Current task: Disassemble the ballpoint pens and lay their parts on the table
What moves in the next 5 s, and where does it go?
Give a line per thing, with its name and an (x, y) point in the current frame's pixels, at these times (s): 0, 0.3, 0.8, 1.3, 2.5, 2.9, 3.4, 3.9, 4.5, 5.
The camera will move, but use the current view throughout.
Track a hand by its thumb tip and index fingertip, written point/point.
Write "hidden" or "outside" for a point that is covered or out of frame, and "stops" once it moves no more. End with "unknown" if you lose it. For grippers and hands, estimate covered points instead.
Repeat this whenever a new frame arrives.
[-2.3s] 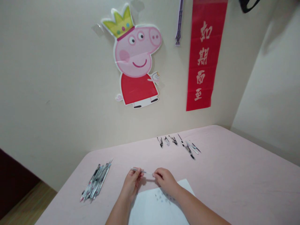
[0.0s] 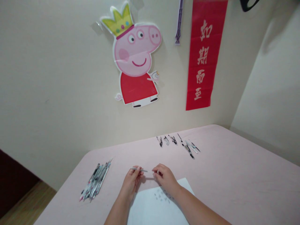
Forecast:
clear pen barrel: (141, 170) (130, 168) (139, 171) (149, 176) (148, 175) hidden hidden hidden hidden hidden
black ink refill: (142, 171) (147, 167) (152, 167) (155, 168) (148, 168) (146, 168) (165, 158) (181, 152) stops
left hand: (142, 167)/(140, 168) (127, 166)/(128, 166) (142, 169)/(141, 168) (148, 174)/(148, 176) (131, 166)/(132, 172) stops
right hand: (155, 174)/(152, 173) (161, 169)/(155, 168) (160, 167)/(156, 165) (157, 173)/(153, 172) (153, 176)/(145, 170) (148, 174)/(141, 171) (169, 164)/(162, 157) (185, 159)/(179, 151) (182, 156)/(179, 148) (185, 158)/(179, 149)

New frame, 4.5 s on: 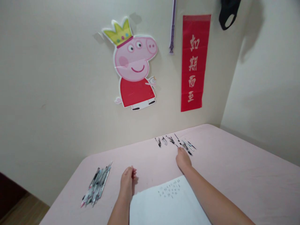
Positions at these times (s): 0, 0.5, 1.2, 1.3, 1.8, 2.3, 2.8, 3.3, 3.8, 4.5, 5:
left hand: (134, 166)/(135, 171) (134, 166)/(135, 171) (134, 166)/(135, 170) (134, 166)/(136, 170) (135, 166)/(136, 170) (135, 166)/(136, 170) (135, 166)/(137, 170) (143, 171)/(142, 177) (139, 173)/(140, 170) (105, 182)/(104, 178) (109, 181)/(107, 180)
right hand: (180, 155)/(177, 147) (183, 156)/(177, 148) (182, 157)/(182, 156) (183, 156)/(182, 155) (181, 153)/(181, 151) (182, 153)/(182, 153) (171, 160)/(168, 157) (152, 186)/(147, 188) (153, 182)/(148, 183) stops

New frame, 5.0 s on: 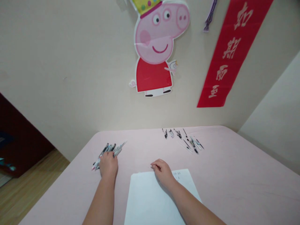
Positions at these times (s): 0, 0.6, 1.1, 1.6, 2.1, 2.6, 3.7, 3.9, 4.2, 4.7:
clear pen barrel: hidden (132, 147) (157, 159) (157, 159) stops
left hand: (115, 155)/(114, 154) (129, 151)/(130, 150) (154, 164)/(155, 164) (154, 163)/(154, 165) (153, 162)/(153, 161) stops
right hand: (154, 166)/(150, 166) (155, 164)/(151, 162) (159, 155)/(159, 159) (159, 155)/(159, 161) (161, 154)/(159, 154) stops

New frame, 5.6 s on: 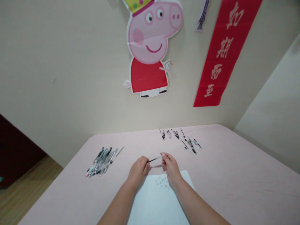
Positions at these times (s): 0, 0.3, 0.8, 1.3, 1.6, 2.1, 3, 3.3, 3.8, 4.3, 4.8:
left hand: (149, 163)/(151, 165) (148, 163)/(149, 164) (146, 163)/(150, 160) (143, 161)/(147, 159) (144, 162)/(149, 159) (143, 161)/(146, 159) (139, 162)/(143, 162) (138, 163)/(140, 164) (136, 165)/(141, 163) (141, 165)/(147, 163) (145, 164)/(147, 165)

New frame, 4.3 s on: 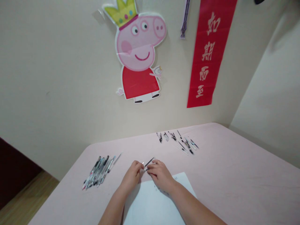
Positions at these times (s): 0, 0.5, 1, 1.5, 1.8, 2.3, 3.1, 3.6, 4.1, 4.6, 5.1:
clear pen barrel: (157, 161) (156, 161) (156, 162) (150, 164) (149, 167) hidden hidden hidden (152, 140) stops
black ink refill: (149, 162) (149, 162) (149, 162) (148, 163) (147, 163) hidden hidden hidden (153, 139) stops
small black pen end cap: (146, 170) (151, 168) (152, 167) (151, 168) hidden hidden hidden hidden (154, 144) stops
left hand: (138, 172)/(145, 169) (143, 170)/(145, 170) (140, 170)/(143, 162) (145, 173)/(149, 164) (136, 167)/(140, 161) (136, 168)/(139, 163) (136, 167)/(140, 163) (137, 166)/(140, 163) (137, 167)/(141, 164) (137, 169)/(142, 167) (127, 164)/(128, 159)
right hand: (151, 171)/(145, 173) (153, 170)/(148, 172) (162, 166)/(154, 161) (153, 170)/(149, 167) (145, 175)/(147, 161) (149, 158)/(146, 150) (152, 139)/(151, 135) (150, 138)/(148, 136) (145, 185)/(138, 187) (145, 189)/(139, 191) (146, 187)/(140, 188)

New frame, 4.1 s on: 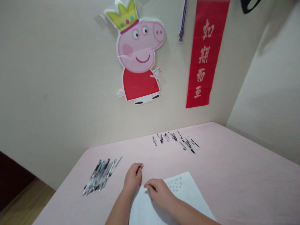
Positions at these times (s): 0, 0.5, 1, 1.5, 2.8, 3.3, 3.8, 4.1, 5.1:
clear ballpoint pen with black end: (116, 166) (116, 166) (116, 166) (118, 165) (144, 175) (143, 177) (141, 177) (140, 176) (144, 166)
left hand: (140, 169)/(143, 166) (140, 170)/(144, 168) (129, 166)/(130, 161) (123, 167)/(123, 163) (150, 174)/(153, 173) (151, 175)/(155, 174) (151, 172)/(152, 171) (149, 171)/(150, 173) (141, 162)/(141, 159)
right hand: (149, 186)/(142, 189) (149, 191)/(143, 193) (151, 188)/(144, 190) (151, 188)/(144, 189) (157, 167)/(155, 168) (154, 170)/(152, 170) (157, 168)/(154, 167) (161, 170)/(156, 167) (159, 171)/(154, 169)

